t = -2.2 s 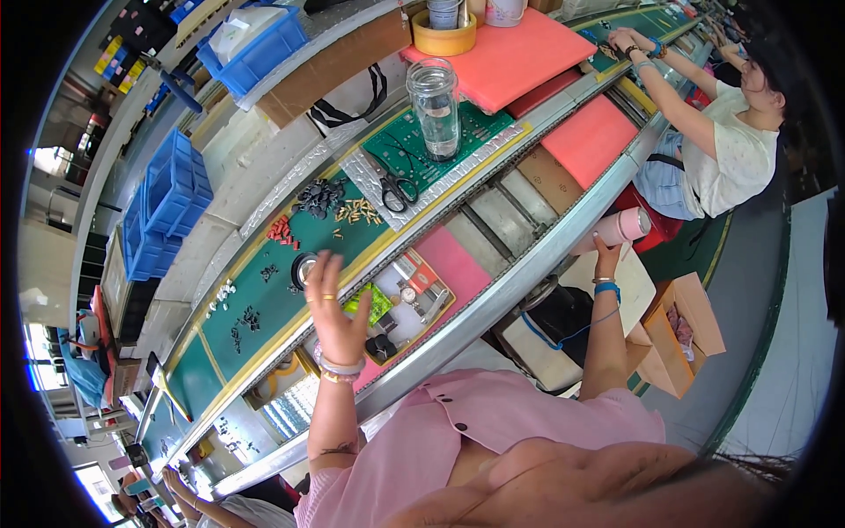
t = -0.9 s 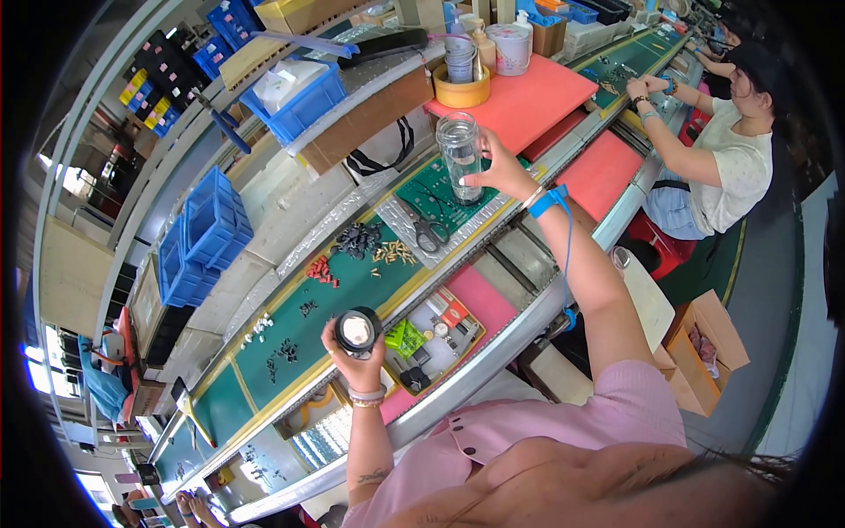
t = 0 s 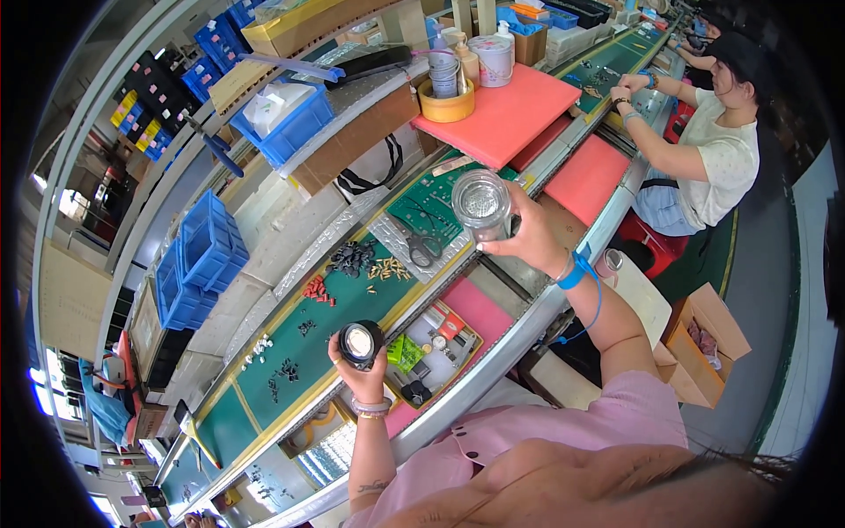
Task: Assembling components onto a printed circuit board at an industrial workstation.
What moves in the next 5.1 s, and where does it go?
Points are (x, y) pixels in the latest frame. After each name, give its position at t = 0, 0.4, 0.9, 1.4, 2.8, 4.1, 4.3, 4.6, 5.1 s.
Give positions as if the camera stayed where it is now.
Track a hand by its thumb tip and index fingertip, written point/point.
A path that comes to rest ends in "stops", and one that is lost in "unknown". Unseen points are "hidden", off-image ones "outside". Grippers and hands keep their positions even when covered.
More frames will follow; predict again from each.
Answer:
black round bottle lid: (359, 343) (361, 343) (354, 298) (472, 202) hidden (449, 53) (449, 53) hidden hidden
clear glass water bottle: (486, 209) (498, 238) (488, 247) (498, 245) (515, 68) (416, 134) (416, 134) (416, 134) hidden
small yellow component: hidden hidden hidden hidden hidden (371, 283) (364, 287) (354, 313) (371, 340)
small white connector: hidden hidden hidden hidden hidden hidden (267, 348) (305, 374) (338, 395)
left hand: (384, 348)/(339, 334) (385, 349)/(341, 333) (376, 320)/(329, 274) (500, 231)/(476, 178) (281, 486)/(270, 485) (273, 372)/(268, 363) (269, 354)/(266, 347) (307, 382)/(307, 374) (342, 397)/(339, 393)
right hand: (485, 246)/(491, 184) (503, 281)/(507, 208) (496, 288)/(492, 218) (498, 279)/(498, 209) (513, 64)/(522, 53) (389, 277)/(390, 274) (385, 277)/(379, 272) (372, 305)/(366, 303) (387, 334)/(378, 330)

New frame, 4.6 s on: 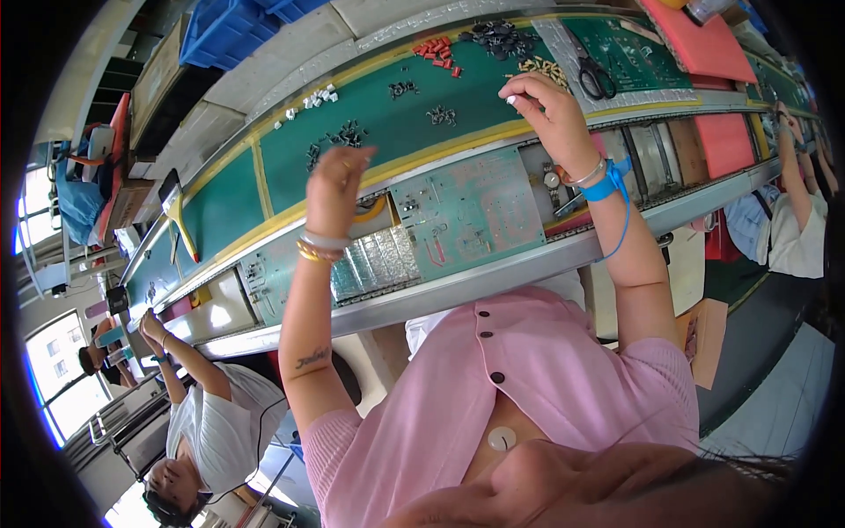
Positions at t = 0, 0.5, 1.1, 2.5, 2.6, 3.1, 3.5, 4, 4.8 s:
small yellow component: (503, 96) (506, 139) (509, 174) (509, 211) (509, 211) (509, 211) (509, 211) hidden hidden
small white connector: (370, 152) (401, 192) hidden hidden (409, 189) stops
small red component: hidden hidden hidden (436, 213) (440, 218) (459, 217) (462, 217) stops
left hand: (366, 164)/(371, 153) (401, 197)/(401, 190) (454, 74)/(448, 66) (433, 224)/(437, 205) (439, 230)/(439, 214) (454, 229)/(455, 214) (456, 228)/(458, 214) (464, 228)/(463, 204) (437, 223)/(433, 206)
right hand: (515, 100)/(509, 94) (515, 142)/(507, 132) (516, 176)/(515, 168) (509, 78)/(506, 70) (504, 73)/(508, 72) (509, 120)/(503, 114) (511, 144)/(508, 138) (517, 203)/(518, 197) (513, 211)/(510, 209)

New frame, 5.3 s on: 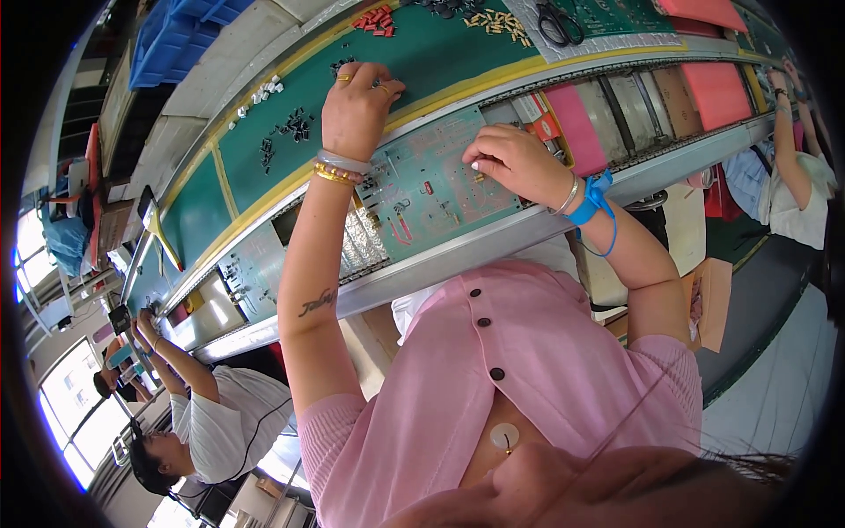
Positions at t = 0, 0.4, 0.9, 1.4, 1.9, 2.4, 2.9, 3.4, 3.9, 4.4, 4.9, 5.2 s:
tiny black transistor: hidden hidden hidden (390, 85) (375, 99) (420, 223) (436, 220) (437, 216) (436, 215) (445, 211) stops
left hand: (395, 97)/(399, 88) (395, 95)/(399, 87) (392, 91)/(391, 88) (382, 92)/(387, 84) (363, 99)/(370, 91) (420, 231)/(417, 222) (435, 229)/(432, 225) (435, 226)/(433, 221) (432, 226)/(428, 217) (420, 205)/(413, 195) (342, 85)/(332, 76) (339, 92)/(332, 88)

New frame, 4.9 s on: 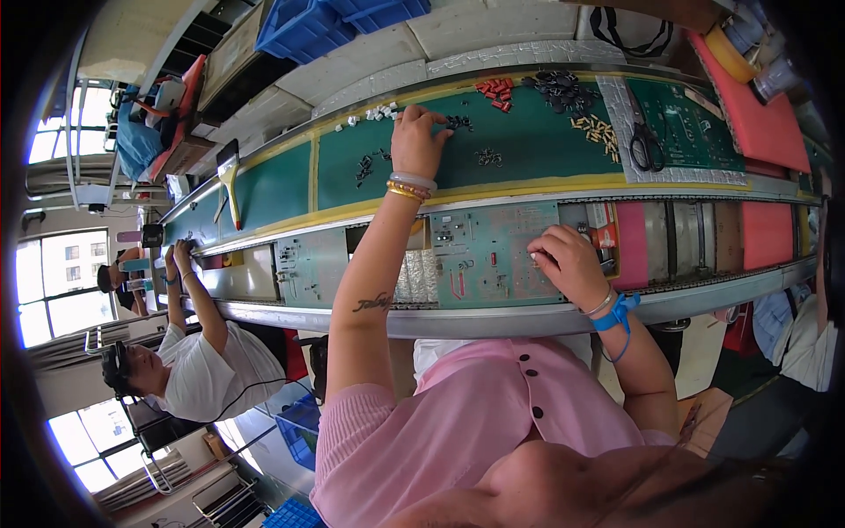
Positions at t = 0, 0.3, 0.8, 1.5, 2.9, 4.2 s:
tiny black transistor: hidden (450, 134) (485, 241) (502, 308) (473, 265) (465, 214)
left hand: (448, 134)/(442, 122) (444, 139)/(439, 134) (474, 234)/(498, 241) (495, 312)/(495, 304) (466, 274)/(468, 263) (460, 217)/(462, 208)
right hand: (539, 257)/(539, 251) (540, 256)/(541, 253) (498, 249)/(497, 237) (504, 309)/(499, 307) (510, 295)/(496, 290) (535, 258)/(534, 245)

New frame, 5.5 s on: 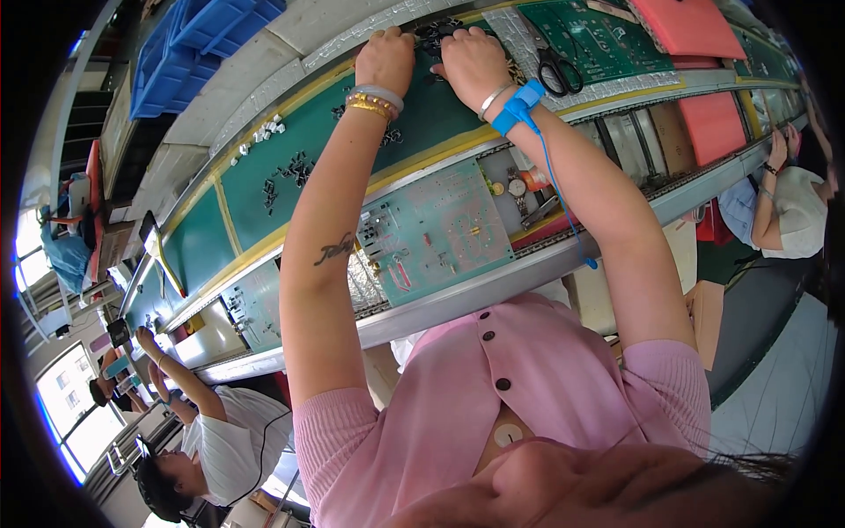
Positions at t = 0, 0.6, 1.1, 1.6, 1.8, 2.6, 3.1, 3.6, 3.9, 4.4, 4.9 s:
black cylindrical capacitor: hidden (421, 95) (446, 188) (444, 186) (442, 187) (439, 186) (438, 186) (438, 190) (435, 190) (437, 178) (440, 174)
left hand: (406, 52)/(409, 49) (416, 105)/(411, 102) (439, 201)/(437, 193) (438, 200)/(435, 192) (438, 201)/(435, 193) (437, 200)/(434, 192) (437, 199)/(435, 190) (437, 199)/(437, 185) (434, 199)/(433, 184) (434, 181)/(431, 172) (435, 179)/(436, 174)
right hand: (439, 66)/(451, 55) (446, 121)/(443, 112) (462, 158)/(462, 152) (458, 162)/(459, 157) (461, 162)/(462, 157) (452, 169)/(451, 163) (474, 161)/(477, 152) (464, 168)/(469, 162) (466, 174)/(468, 170) (484, 234)/(470, 215) (486, 237)/(472, 217)

